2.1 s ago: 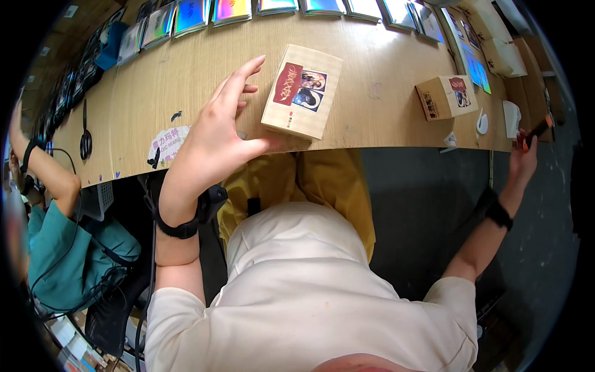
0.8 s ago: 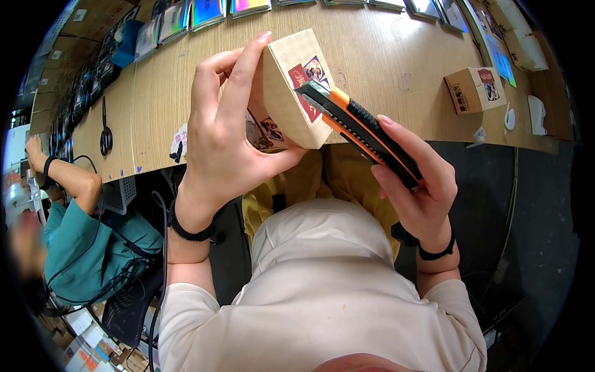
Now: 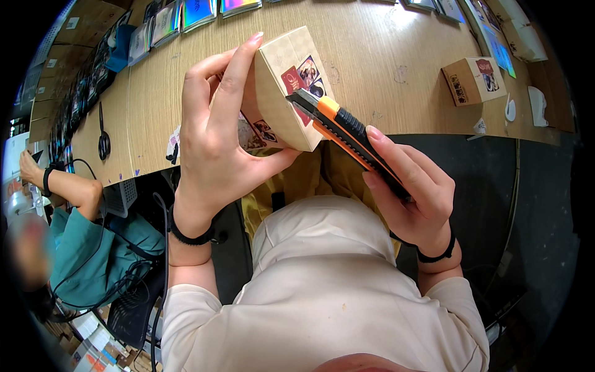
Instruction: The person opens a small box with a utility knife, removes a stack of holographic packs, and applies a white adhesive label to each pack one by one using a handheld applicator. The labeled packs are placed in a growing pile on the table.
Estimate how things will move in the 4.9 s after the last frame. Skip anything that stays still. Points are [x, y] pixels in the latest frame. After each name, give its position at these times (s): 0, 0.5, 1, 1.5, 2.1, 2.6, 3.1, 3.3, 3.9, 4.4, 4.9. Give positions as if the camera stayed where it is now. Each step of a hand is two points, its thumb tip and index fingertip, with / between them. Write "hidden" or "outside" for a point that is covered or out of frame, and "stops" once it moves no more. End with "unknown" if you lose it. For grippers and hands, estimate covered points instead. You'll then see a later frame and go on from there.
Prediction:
small beige printed box: [286, 91] [280, 90] [285, 87] [213, 66] [205, 56] stops
small beige printed box: [473, 81] [473, 81] [473, 81] [473, 81] [473, 81] [344, 72] [321, 78] [317, 70] [329, 81] [320, 72] [315, 82]
orange and black utility knife: [349, 139] [337, 155] [373, 141] [503, 106] [481, 94] [438, 102] [437, 100] [427, 99] [394, 104] [380, 121] [387, 127]
left hand: [291, 142]/[263, 38] [281, 138]/[249, 36] [284, 134]/[251, 37] [221, 96]/[150, 56] [372, 136]/[347, 52] [357, 130]/[302, 25] [295, 122]/[322, 42] [306, 118]/[268, 30] [301, 92]/[297, 38] [339, 122]/[284, 35] [312, 128]/[294, 29]
right hand: [373, 167]/[370, 129] [362, 180]/[358, 148] [392, 172]/[397, 136] [493, 122]/[496, 113] [484, 106]/[477, 99] [442, 127]/[439, 110] [433, 130]/[436, 105] [425, 128]/[428, 103] [399, 141]/[402, 110] [382, 161]/[384, 128] [401, 165]/[407, 124]

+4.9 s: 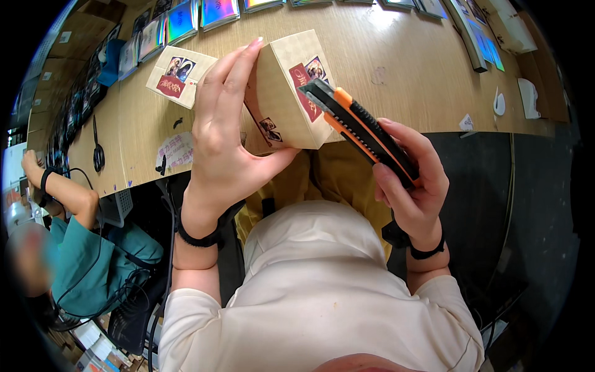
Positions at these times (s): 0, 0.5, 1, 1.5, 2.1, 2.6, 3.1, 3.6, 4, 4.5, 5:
orange and black utility knife: [361, 130] [363, 137] [360, 141] [352, 161] [350, 142] [344, 136] [344, 157] [374, 163] [328, 159] [337, 165] [336, 176]
left hand: [288, 136]/[259, 43] [286, 138]/[276, 44] [288, 138]/[277, 42] [285, 132]/[248, 40] [292, 136]/[251, 44] [289, 135]/[245, 41] [284, 138]/[241, 48] [283, 142]/[235, 57] [278, 148]/[231, 68] [287, 151]/[241, 63] [283, 152]/[252, 64]
right hand: [378, 167]/[381, 126] [384, 167]/[385, 130] [377, 175]/[380, 140] [371, 185]/[375, 153] [365, 174]/[369, 134] [364, 168]/[366, 128] [366, 185]/[362, 149] [385, 185]/[394, 156] [351, 184]/[347, 152] [355, 191]/[356, 159] [353, 199]/[350, 175]

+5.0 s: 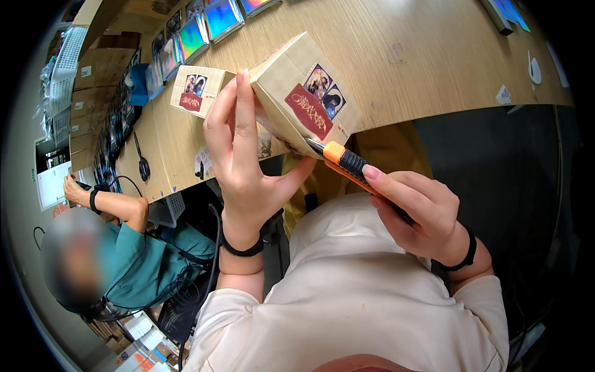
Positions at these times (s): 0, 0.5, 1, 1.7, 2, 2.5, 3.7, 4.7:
small beige printed box: [303, 98] [287, 88] [292, 62] [294, 61] [299, 61] [301, 57] [325, 58] [338, 35]
left hand: [306, 150]/[245, 75] [304, 133]/[236, 74] [325, 101]/[240, 60] [342, 108]/[243, 56] [349, 100]/[259, 53] [346, 93]/[267, 55] [267, 53]/[263, 40] [346, 109]/[296, 36]

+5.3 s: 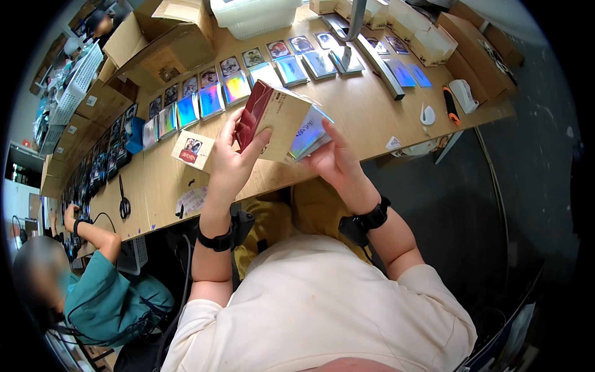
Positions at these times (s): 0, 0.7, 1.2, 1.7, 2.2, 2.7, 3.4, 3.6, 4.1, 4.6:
small beige printed box: [193, 151] [193, 151] [193, 151] [193, 151] [193, 151] [198, 152] [200, 139] [218, 135] [262, 123] [271, 153]
small beige printed box: [273, 121] [249, 118] [250, 120] [294, 116] [355, 116] [406, 104] [523, 95] [513, 74] [507, 66] [507, 66]
stack of holographic packs: [311, 133] [353, 118] [358, 119] stops
left hand: [270, 133]/[254, 111] [205, 135]/[222, 119] [197, 139]/[221, 120] [266, 151]/[266, 129] [202, 170]/[151, 141] [208, 168]/[172, 140] [208, 153]/[167, 127] [227, 153]/[181, 118] [279, 151]/[225, 103] [285, 179]/[239, 128]
right hand: [325, 120]/[306, 115] [366, 122]/[357, 99] [353, 120]/[368, 94] [307, 166]/[320, 112] [362, 158]/[377, 128] [400, 141]/[414, 121] [512, 101]/[527, 110] [507, 81]/[520, 86] [482, 81]/[491, 77] [282, 176]/[278, 129]

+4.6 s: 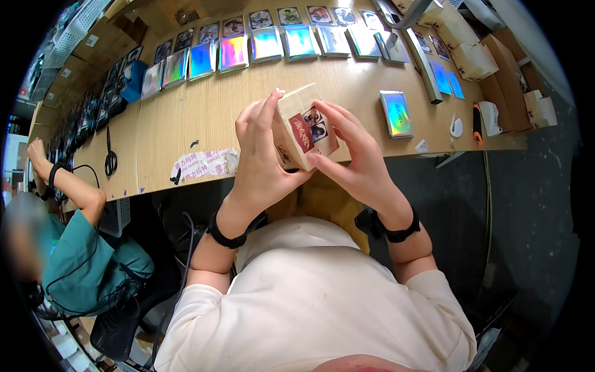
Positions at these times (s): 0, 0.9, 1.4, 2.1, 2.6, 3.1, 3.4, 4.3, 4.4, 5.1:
small beige printed box: [304, 128] [256, 152] [268, 142] [265, 138] [254, 145] [256, 143] [255, 143] [258, 140] [258, 138] [249, 124]
stack of holographic packs: hidden hidden [266, 147] [262, 145] [257, 153] [259, 153] [258, 153] [255, 157] [255, 151] [241, 137]
left hand: [314, 161]/[279, 91] [282, 177]/[247, 133] [273, 175]/[234, 120] [278, 183]/[225, 126] [219, 136]/[210, 122] [248, 178]/[233, 129] [243, 170]/[242, 118] [240, 151]/[216, 121] [241, 155]/[216, 121] [231, 139]/[190, 102]
right hand: [314, 159]/[321, 103] [281, 176]/[273, 111] [316, 147]/[321, 91] [306, 163]/[289, 150] [310, 171]/[306, 161] [300, 173]/[301, 159] [298, 173]/[292, 148] [293, 162]/[284, 134] [290, 155]/[281, 127] [281, 130]/[269, 106]

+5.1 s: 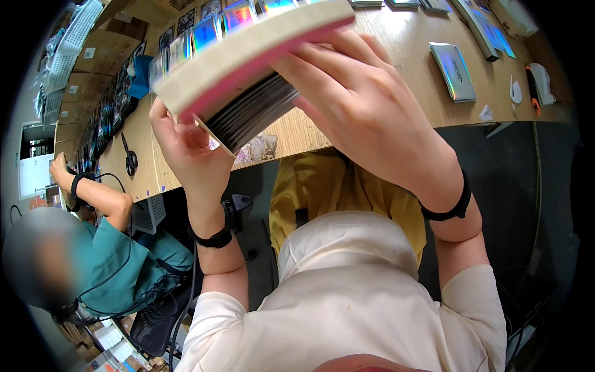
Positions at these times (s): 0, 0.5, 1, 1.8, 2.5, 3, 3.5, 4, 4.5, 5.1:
small beige printed box: [246, 91] [267, 86] [247, 80] [309, 86] hidden hidden hidden hidden hidden hidden
stack of holographic packs: [253, 113] [271, 113] [403, 72] [411, 71] [411, 71] [411, 71] [411, 71] [408, 72] [395, 64] [302, 42]
left hand: [246, 119]/[182, 83] [263, 137]/[214, 81] [264, 129]/[216, 91] [308, 160]/[273, 99] [318, 83]/[281, 23] [200, 50]/[175, 29] [204, 25]/[183, 4] [94, 52]/[86, 48] [302, 43]/[301, 29] [305, 45]/[317, 31]
right hand: [308, 96]/[280, 62] [313, 104]/[309, 92] [414, 84]/[423, 55] [391, 157]/[422, 47] unknown

